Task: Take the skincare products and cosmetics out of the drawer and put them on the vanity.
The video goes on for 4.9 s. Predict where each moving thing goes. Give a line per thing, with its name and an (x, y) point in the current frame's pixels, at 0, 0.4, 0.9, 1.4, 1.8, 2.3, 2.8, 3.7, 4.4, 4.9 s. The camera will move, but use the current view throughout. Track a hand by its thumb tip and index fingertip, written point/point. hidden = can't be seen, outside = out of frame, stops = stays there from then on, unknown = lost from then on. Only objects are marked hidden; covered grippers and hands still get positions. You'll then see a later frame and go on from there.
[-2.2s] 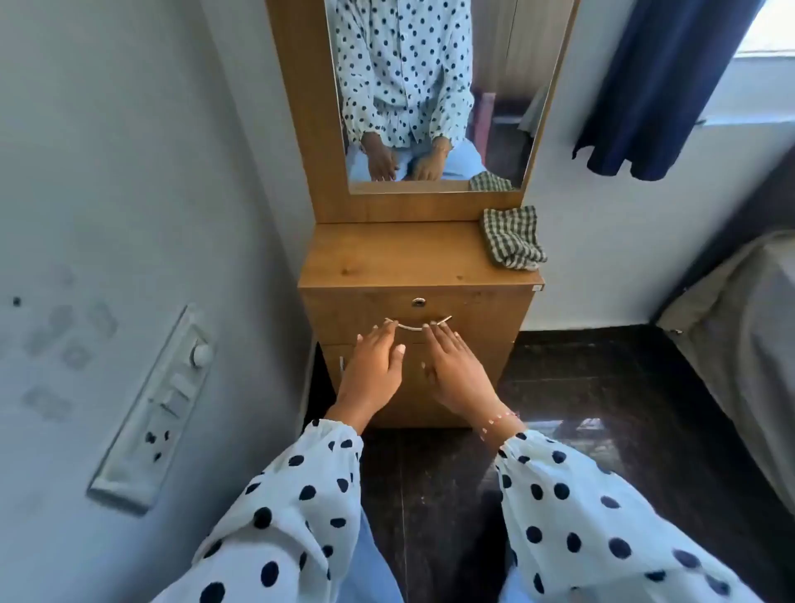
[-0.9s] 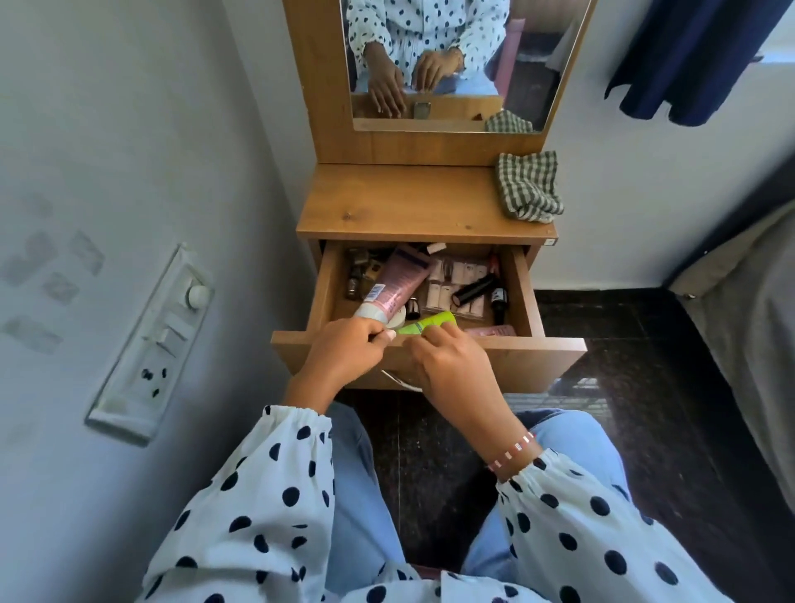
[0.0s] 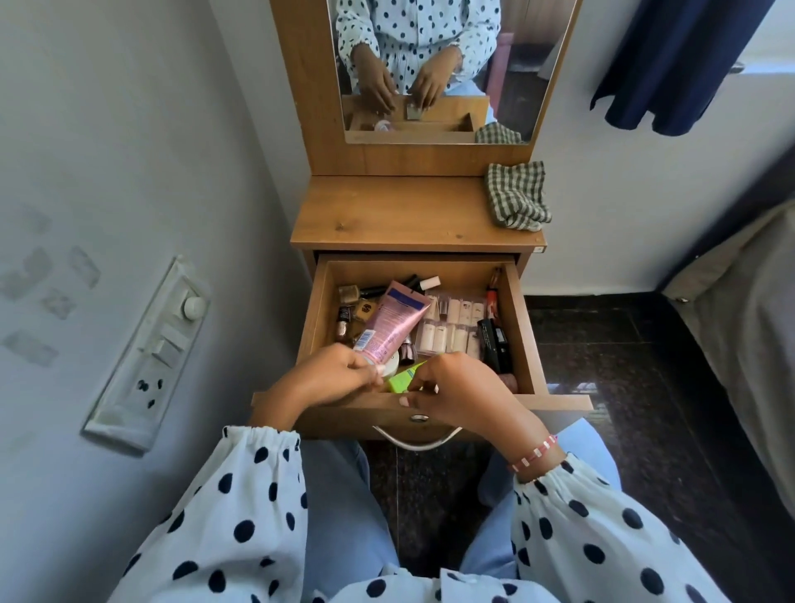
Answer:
pink tube with white cap: (390, 326) (388, 328) (395, 330) (388, 305) (359, 247) (328, 208) (329, 200) (325, 193) (322, 204) (322, 204)
lime green bottle: (405, 378) (405, 378) (412, 374) (411, 372) (415, 299) (391, 198) (373, 187) (376, 160) stops
left hand: (381, 369)/(381, 383) (379, 332)/(365, 314) (390, 338)/(373, 331) (380, 319)/(369, 308) (344, 256)/(334, 252) (324, 202)/(313, 210) (314, 187)/(306, 196) (327, 206)/(313, 185) (365, 269)/(376, 258) (429, 320)/(427, 305)
right hand: (400, 395)/(406, 386) (413, 357)/(414, 352) (429, 380)/(413, 354) (423, 379)/(421, 360) (411, 303)/(413, 272) (383, 200)/(393, 171) (369, 189)/(380, 158) (373, 182)/(385, 170) (427, 277)/(429, 271) (465, 332)/(461, 322)

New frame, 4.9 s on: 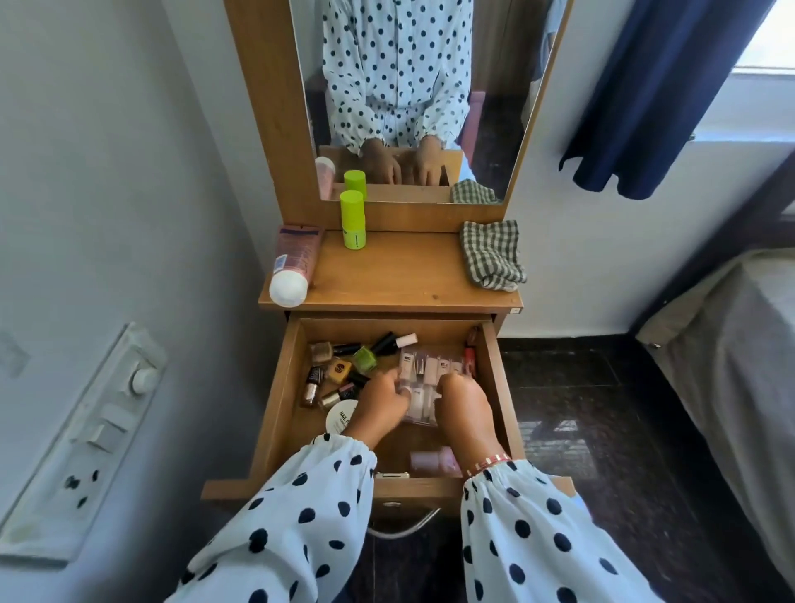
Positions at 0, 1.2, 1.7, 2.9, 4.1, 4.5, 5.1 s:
clear case of press-on nails: (425, 385) (408, 379) (394, 373) (391, 296) (400, 278) (403, 257) (404, 254)
small pink spray bottle: (440, 461) (440, 461) (432, 459) (470, 279) (449, 266) (448, 249) (448, 249)
left hand: (406, 384)/(404, 366) (388, 378)/(395, 374) (368, 371)/(371, 366) (361, 293)/(354, 273) (405, 320)/(399, 289) (415, 307)/(402, 264) (391, 335)/(396, 305)
right hand: (444, 398)/(439, 386) (436, 392)/(434, 392) (420, 459)/(414, 441) (491, 258)/(504, 240) (447, 291)/(442, 277) (449, 272)/(447, 255) (426, 326)/(422, 315)

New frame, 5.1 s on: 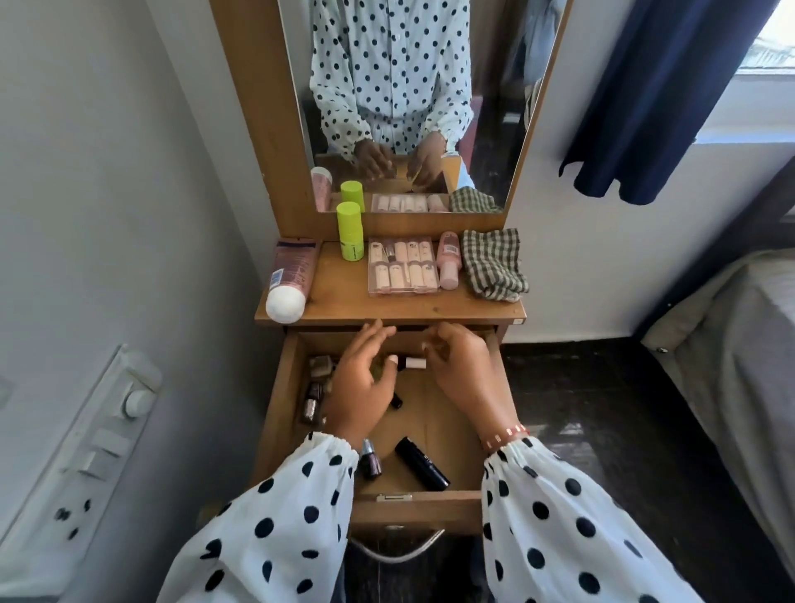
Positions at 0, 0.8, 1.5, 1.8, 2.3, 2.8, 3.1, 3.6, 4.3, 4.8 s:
round white jar: hidden (337, 456) (349, 438) (353, 395) (391, 286) (393, 273) (395, 269) (396, 242) stops
black makeup stick: (421, 465) (415, 479) (401, 437) (412, 412) (463, 289) (460, 280) (462, 279) (460, 275) (458, 288) (458, 288)
glitter nail polish with silver cap: (369, 460) (369, 460) (369, 460) (369, 460) (369, 460) (369, 460) (369, 460) (369, 460) (369, 460) (412, 443)
left hand: (391, 355)/(395, 323) (342, 457)/(341, 420) (347, 431)/(340, 412) (347, 388)/(339, 374) (387, 286)/(374, 282) (384, 266)/(370, 267) (410, 297)/(406, 272) (414, 275)/(402, 244) (415, 332)/(413, 301) (384, 401)/(394, 388)
right hand: (427, 344)/(422, 333) (419, 481)/(422, 449) (404, 434)/(408, 409) (411, 405)/(413, 384) (461, 294)/(468, 275) (454, 285)/(466, 252) (452, 296)/(467, 277) (453, 296)/(464, 281) (458, 319)/(477, 291) (412, 444)/(420, 419)

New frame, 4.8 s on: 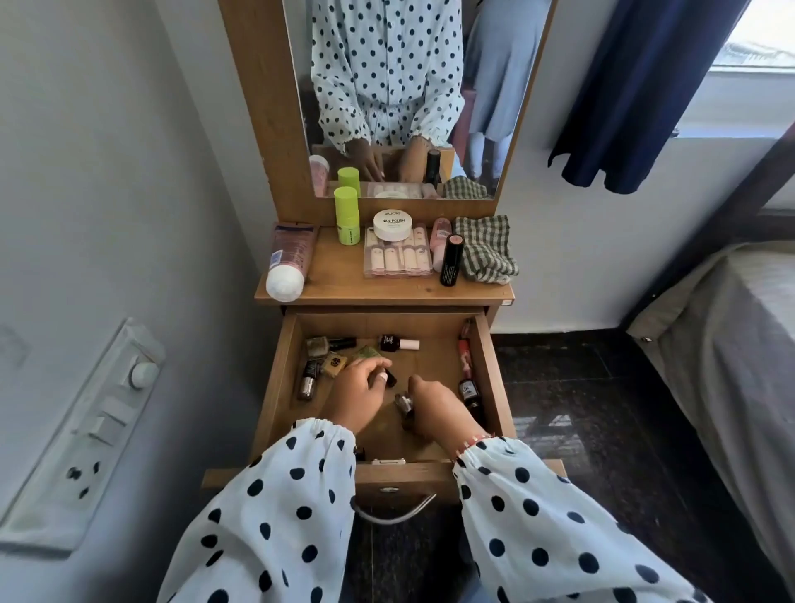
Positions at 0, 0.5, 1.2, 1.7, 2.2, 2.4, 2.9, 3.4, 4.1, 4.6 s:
glitter nail polish with silver cap: (406, 408) (399, 380) (387, 361) (386, 359) (367, 310) (369, 242) (374, 227) (388, 232) (381, 235) (381, 235)
dark bottle with pale blue label: (471, 395) hidden hidden (422, 397) (406, 329) (409, 253) (408, 235) stops
left hand: (380, 372)/(389, 361) (398, 400)/(400, 366) (382, 367)/(379, 370) (387, 370)/(380, 365) (375, 322)/(362, 303) (379, 260)/(368, 245) (378, 246)/(373, 229) (387, 250)/(375, 228) (366, 262)/(365, 242) (341, 364)/(352, 358)
right hand: (407, 415)/(413, 392) (408, 380)/(409, 389) (452, 388)/(443, 375) (442, 403)/(443, 398) (420, 317)/(420, 315) (417, 238)/(417, 237) (412, 215)/(412, 207) (409, 221)/(409, 206) (407, 221)/(403, 218) (393, 375)/(399, 373)

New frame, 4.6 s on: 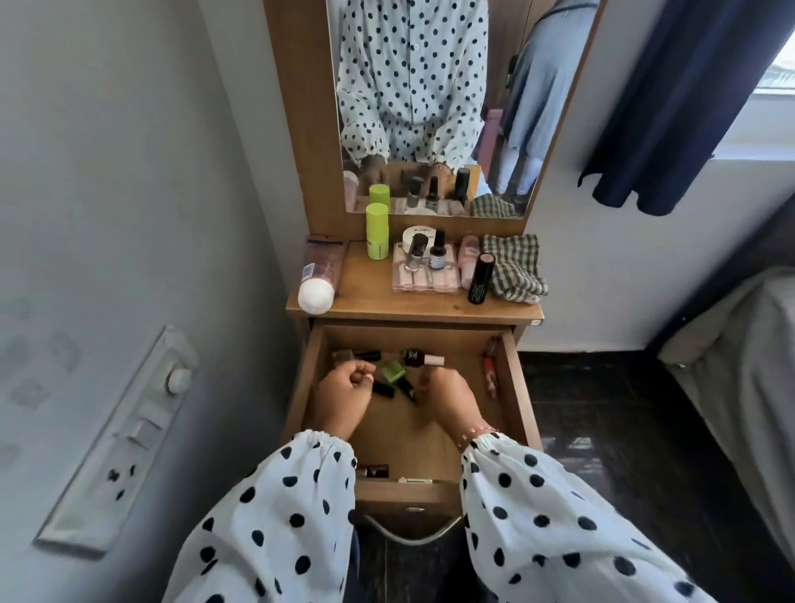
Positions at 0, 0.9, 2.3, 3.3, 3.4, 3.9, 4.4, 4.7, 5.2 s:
green nail polish with black cap: (397, 378) (364, 372) (350, 317) (371, 261) stops
yellow nail polish with black cap: (378, 388) (375, 369) (390, 326) (385, 255) stops
left hand: (366, 379)/(378, 374) (362, 381)/(364, 358) (348, 314)/(342, 304) (367, 247)/(364, 250) (366, 246)/(365, 248) (348, 267)/(353, 250) (330, 375)/(344, 367) (326, 377)/(340, 367) (346, 380)/(344, 366)
right hand: (417, 392)/(423, 391) (376, 364)/(378, 373) (394, 315)/(393, 307) (388, 231)/(380, 225) (391, 234)/(382, 227) (388, 253)/(382, 249) (351, 416)/(345, 394) (360, 407)/(352, 397) (361, 415)/(354, 395)

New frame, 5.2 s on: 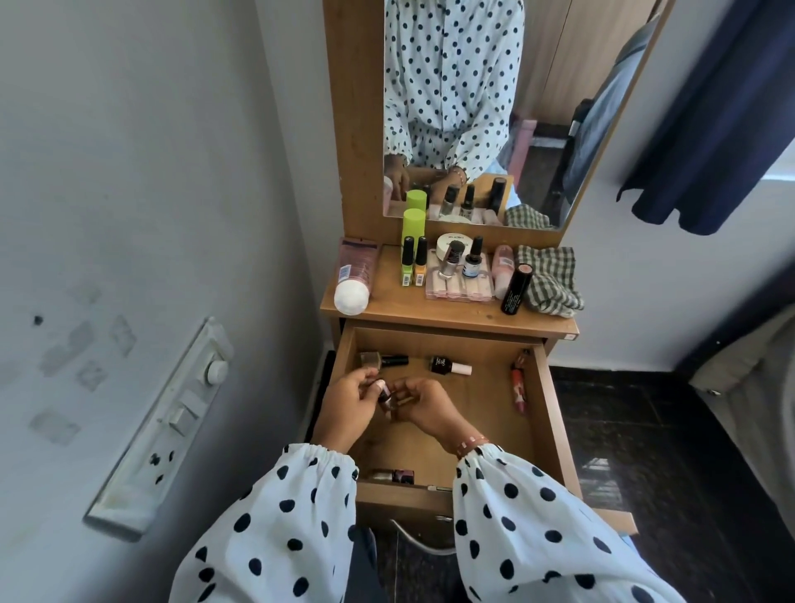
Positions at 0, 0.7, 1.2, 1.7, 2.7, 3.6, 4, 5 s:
brown nail polish with label: (384, 394) (373, 385) (371, 385) (378, 383) (401, 277) stops
beige nail polish with black cap: (378, 361) (378, 361) (385, 366) (400, 375) (421, 281) stops
black nail polish with pale pink cap: (450, 367) (450, 367) (450, 367) (450, 367) (450, 367) (450, 367) (450, 367) (435, 393)
left hand: (377, 382)/(375, 368) (371, 377)/(375, 363) (370, 379)/(373, 363) (377, 382)/(381, 362) (402, 277)/(401, 257) (408, 353)/(411, 328) (420, 390)/(427, 371) (429, 398)/(432, 377)
right hand: (390, 417)/(383, 397) (408, 386)/(401, 352) (407, 376)/(407, 374) (413, 365)/(409, 359) (427, 259)/(426, 255) (460, 374)/(458, 370) (468, 386)/(460, 363) (446, 386)/(445, 382)

